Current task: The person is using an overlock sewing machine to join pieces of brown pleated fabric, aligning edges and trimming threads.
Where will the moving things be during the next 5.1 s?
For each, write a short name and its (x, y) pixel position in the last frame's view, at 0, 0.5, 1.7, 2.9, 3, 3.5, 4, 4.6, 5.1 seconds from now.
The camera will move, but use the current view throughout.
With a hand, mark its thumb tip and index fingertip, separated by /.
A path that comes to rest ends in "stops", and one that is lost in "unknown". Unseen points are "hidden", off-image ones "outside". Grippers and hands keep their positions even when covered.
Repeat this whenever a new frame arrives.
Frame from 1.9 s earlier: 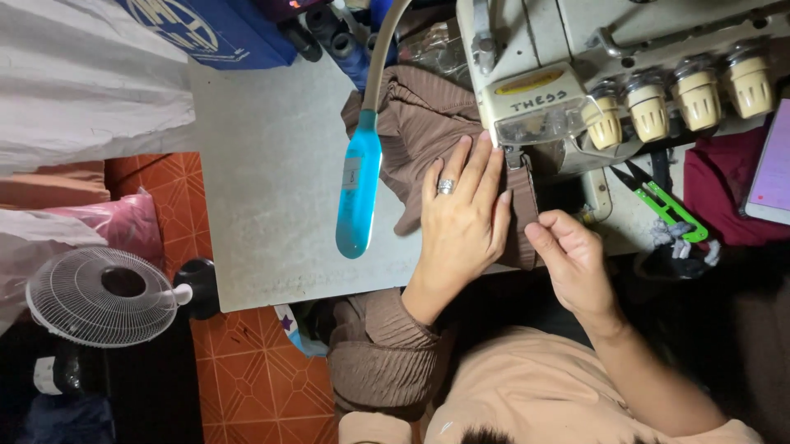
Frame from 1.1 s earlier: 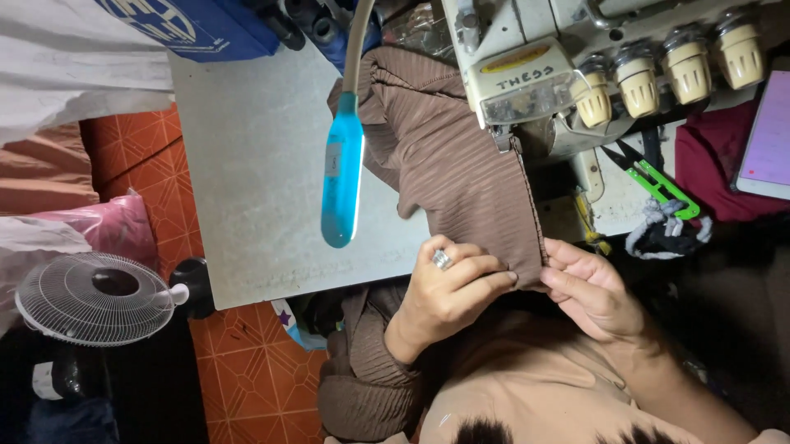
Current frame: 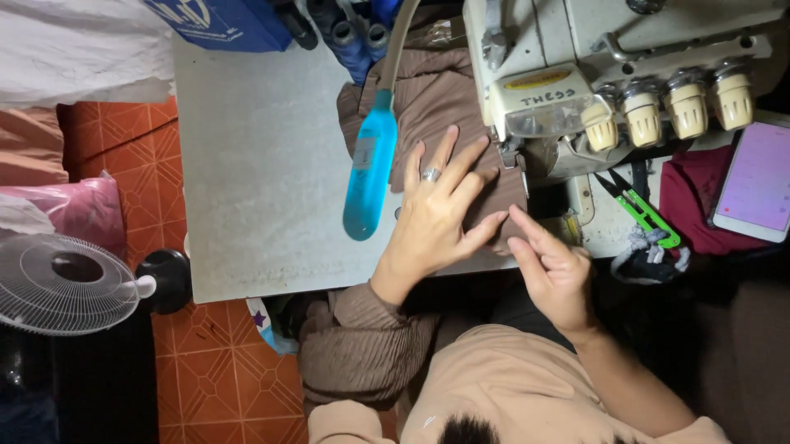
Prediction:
brown pleated fabric piece: (438, 130) (414, 104) (422, 210) (326, 173) (327, 176) (403, 251) (425, 181) (443, 180) (446, 158)
green thread snips: (639, 210) (639, 210) (438, 279) (656, 198) (663, 201) stops
left hand: (503, 212)/(488, 181) (498, 163)/(465, 120) (332, 256)/(332, 253) (448, 263)/(423, 240) (404, 251)/(396, 250) (288, 264)/(291, 271) (505, 196)/(507, 150) (495, 184)/(505, 150) (499, 210)/(516, 193)
right hand: (515, 243)/(512, 212) (524, 204)/(513, 183) (443, 294)/(443, 267) (653, 207)/(680, 187) (650, 204)/(686, 186) (473, 237)/(477, 241) (497, 239)/(491, 227) (477, 257)/(475, 259) (476, 257)/(471, 247)

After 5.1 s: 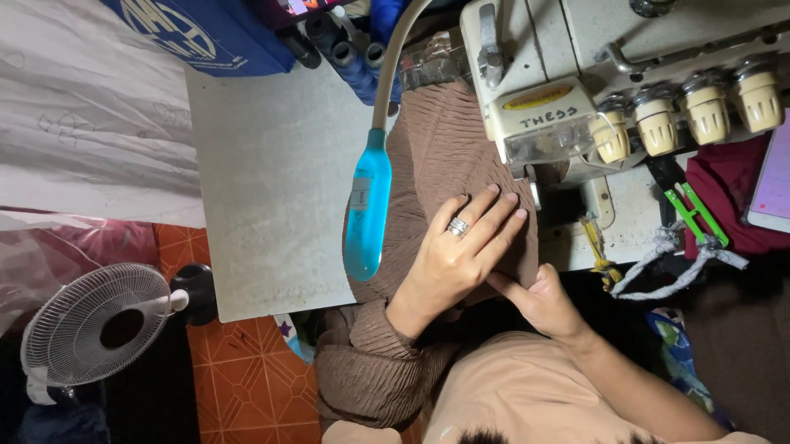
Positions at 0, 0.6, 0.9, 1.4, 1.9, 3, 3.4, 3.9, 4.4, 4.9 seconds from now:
brown pleated fabric piece: (451, 179) (439, 180) (440, 183) (442, 184) (439, 184) (451, 194) (431, 201) (410, 215) (411, 209) (411, 217)
left hand: (506, 234)/(524, 214) (503, 239)/(524, 224) (503, 244)/(524, 227) (506, 246)/(530, 225) (503, 246)/(527, 223) (430, 234)/(396, 186) (374, 252)/(334, 225) (500, 242)/(481, 187) (500, 245)/(516, 217) (505, 240)/(512, 187)
right hand: (490, 275)/(484, 265) (487, 278)/(481, 273) (489, 280)/(482, 276) (495, 280)/(490, 278) (491, 278)/(486, 273) (495, 257)/(493, 253) (491, 259)/(491, 260) (497, 251)/(495, 241) (499, 250)/(495, 253) (516, 237)/(507, 245)

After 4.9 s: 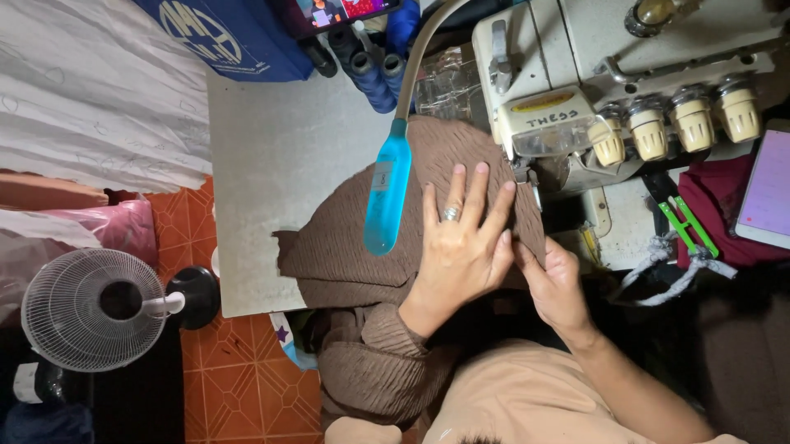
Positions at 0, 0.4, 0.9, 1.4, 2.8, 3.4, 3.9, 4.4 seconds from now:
brown pleated fabric piece: (417, 212) (423, 207) (440, 213) (436, 215) (428, 196) (429, 198) (428, 195) (429, 189)
left hand: (505, 235)/(513, 186) (510, 238)/(526, 219) (437, 216)/(422, 180) (384, 254)/(348, 237) (510, 241)/(519, 223) (503, 240)/(520, 224) (504, 239)/(519, 223) (510, 238)/(526, 221)
right hand: (515, 236)/(506, 243) (505, 260)/(497, 257) (498, 254)/(494, 240) (498, 255)/(498, 242) (500, 259)/(497, 259) (499, 265)/(496, 264) (500, 262)/(498, 257) (500, 262)/(496, 258)

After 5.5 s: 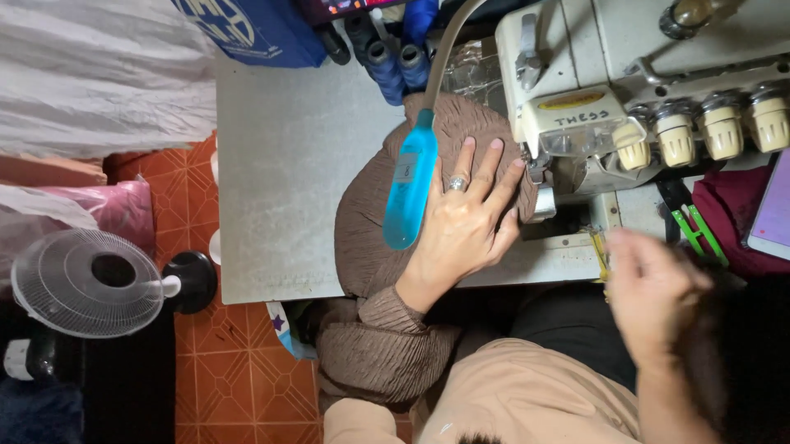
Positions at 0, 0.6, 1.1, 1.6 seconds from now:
brown pleated fabric piece: (426, 197) (393, 206) (394, 211) (320, 298)
green thread snips: (694, 227) (691, 247) (526, 227) (641, 273)
left hand: (512, 212)/(522, 160) (495, 186)/(470, 140) (461, 236)/(413, 211) (431, 234)/(417, 320)
right hand: (619, 234)/(611, 235) (702, 272)/(717, 243) (534, 223)/(545, 205) (636, 272)/(651, 246)

